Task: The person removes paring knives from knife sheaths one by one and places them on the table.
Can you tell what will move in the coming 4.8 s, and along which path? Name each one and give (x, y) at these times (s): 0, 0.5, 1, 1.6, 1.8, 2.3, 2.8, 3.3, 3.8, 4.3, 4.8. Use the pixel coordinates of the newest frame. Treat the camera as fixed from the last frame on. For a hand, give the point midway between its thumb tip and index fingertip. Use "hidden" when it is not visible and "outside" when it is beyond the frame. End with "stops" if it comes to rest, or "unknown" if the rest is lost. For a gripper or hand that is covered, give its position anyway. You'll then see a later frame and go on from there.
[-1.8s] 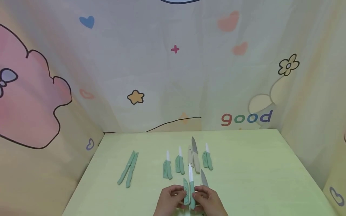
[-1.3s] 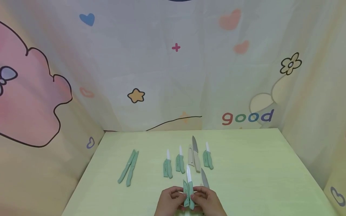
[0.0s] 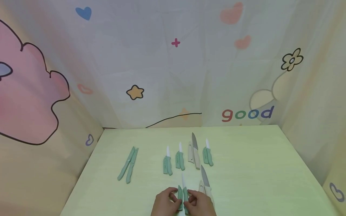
left hand: (181, 190) (182, 191) (184, 191) (181, 190) (177, 188) (165, 182) (147, 176) (135, 174) (132, 171) (133, 169) (134, 168)
right hand: (185, 191) (185, 192) (188, 192) (187, 190) (183, 189) (167, 184) (151, 177) (143, 175) (139, 174) stops

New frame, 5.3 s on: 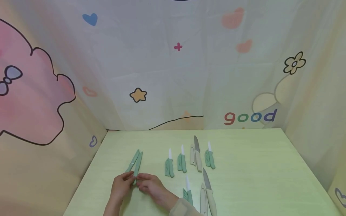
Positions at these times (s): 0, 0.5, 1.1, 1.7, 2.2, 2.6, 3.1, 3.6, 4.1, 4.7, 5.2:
green paring knife with white blade: (137, 170) (140, 171) (149, 174) (155, 178) (162, 180) (166, 182) (172, 184) (178, 187) (182, 189) (183, 190) (184, 191)
green knife sheath: (139, 160) (143, 158) (149, 160) (155, 162) (161, 163) (166, 166) (172, 167) (178, 170) (182, 172) stops
left hand: (138, 170) (142, 171) (151, 173) (156, 174) (163, 176) (168, 178) (173, 180) (178, 182) (181, 184) (184, 186) (184, 186)
right hand: (142, 176) (145, 173) (151, 173) (157, 177) (164, 179) (168, 181) (173, 183) (178, 186) (181, 188) (183, 189) (183, 190)

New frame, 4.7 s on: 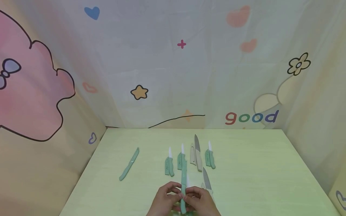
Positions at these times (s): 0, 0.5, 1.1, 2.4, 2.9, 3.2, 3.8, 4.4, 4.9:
green paring knife with white blade: (183, 190) (184, 190) (183, 194) (182, 196) (182, 196) (182, 196) (182, 197) (181, 202) (181, 203)
green knife sheath: (184, 172) (184, 173) (183, 177) (182, 180) stops
left hand: (184, 185) (184, 185) (181, 173) (183, 171) (182, 170) (183, 171) (183, 170) stops
right hand: (183, 189) (183, 189) (182, 192) (182, 195) (182, 196) (182, 196) (181, 199) (182, 203) (182, 204)

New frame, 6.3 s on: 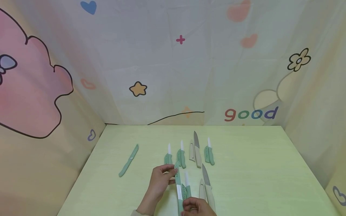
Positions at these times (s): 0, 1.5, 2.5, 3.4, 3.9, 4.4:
green paring knife with white blade: (180, 202) (184, 196) (187, 187) (186, 186) (184, 189) (180, 190)
green knife sheath: (177, 173) (177, 178) (180, 190) (182, 194) (179, 197) (175, 199)
left hand: (178, 164) (178, 169) (182, 180) (183, 183) (180, 185) (178, 188)
right hand: (181, 203) (184, 196) (187, 185) (187, 184) (183, 187) (180, 194)

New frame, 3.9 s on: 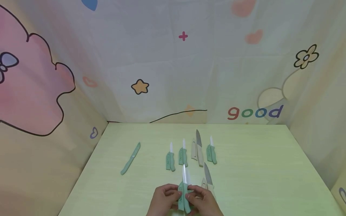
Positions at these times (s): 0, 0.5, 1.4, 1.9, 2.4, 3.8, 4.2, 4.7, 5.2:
green paring knife with white blade: (185, 188) (181, 189) (176, 190) (174, 191) (172, 191) (173, 191) (173, 191) (173, 189) (172, 185)
green knife sheath: (181, 196) (177, 198) (172, 196) (170, 198) (168, 199) (168, 198) (169, 198) (169, 192) (169, 192)
left hand: (182, 184) (179, 187) (173, 187) (171, 190) (170, 190) (170, 190) (170, 190) (167, 188) (160, 183)
right hand: (185, 186) (181, 193) (177, 194) (175, 195) (174, 195) (174, 195) (174, 195) (172, 193) (163, 188)

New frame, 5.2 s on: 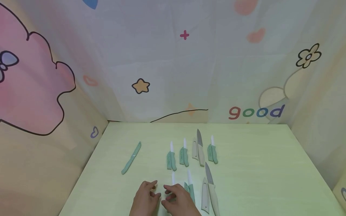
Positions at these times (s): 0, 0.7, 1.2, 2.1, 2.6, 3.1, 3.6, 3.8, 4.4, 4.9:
green paring knife in sheath: (132, 158) (132, 158) (132, 158) (132, 158) (132, 158) (133, 159) (135, 160) (135, 160) (139, 161) (144, 164)
left hand: (161, 183) (149, 176) (142, 173) (134, 164) (133, 162) (133, 160) (135, 161) (136, 161) (142, 163) (147, 167)
right hand: (164, 188) (149, 178) (143, 176) (139, 167) (139, 166) (138, 165) (141, 166) (143, 165) (145, 165) (148, 166)

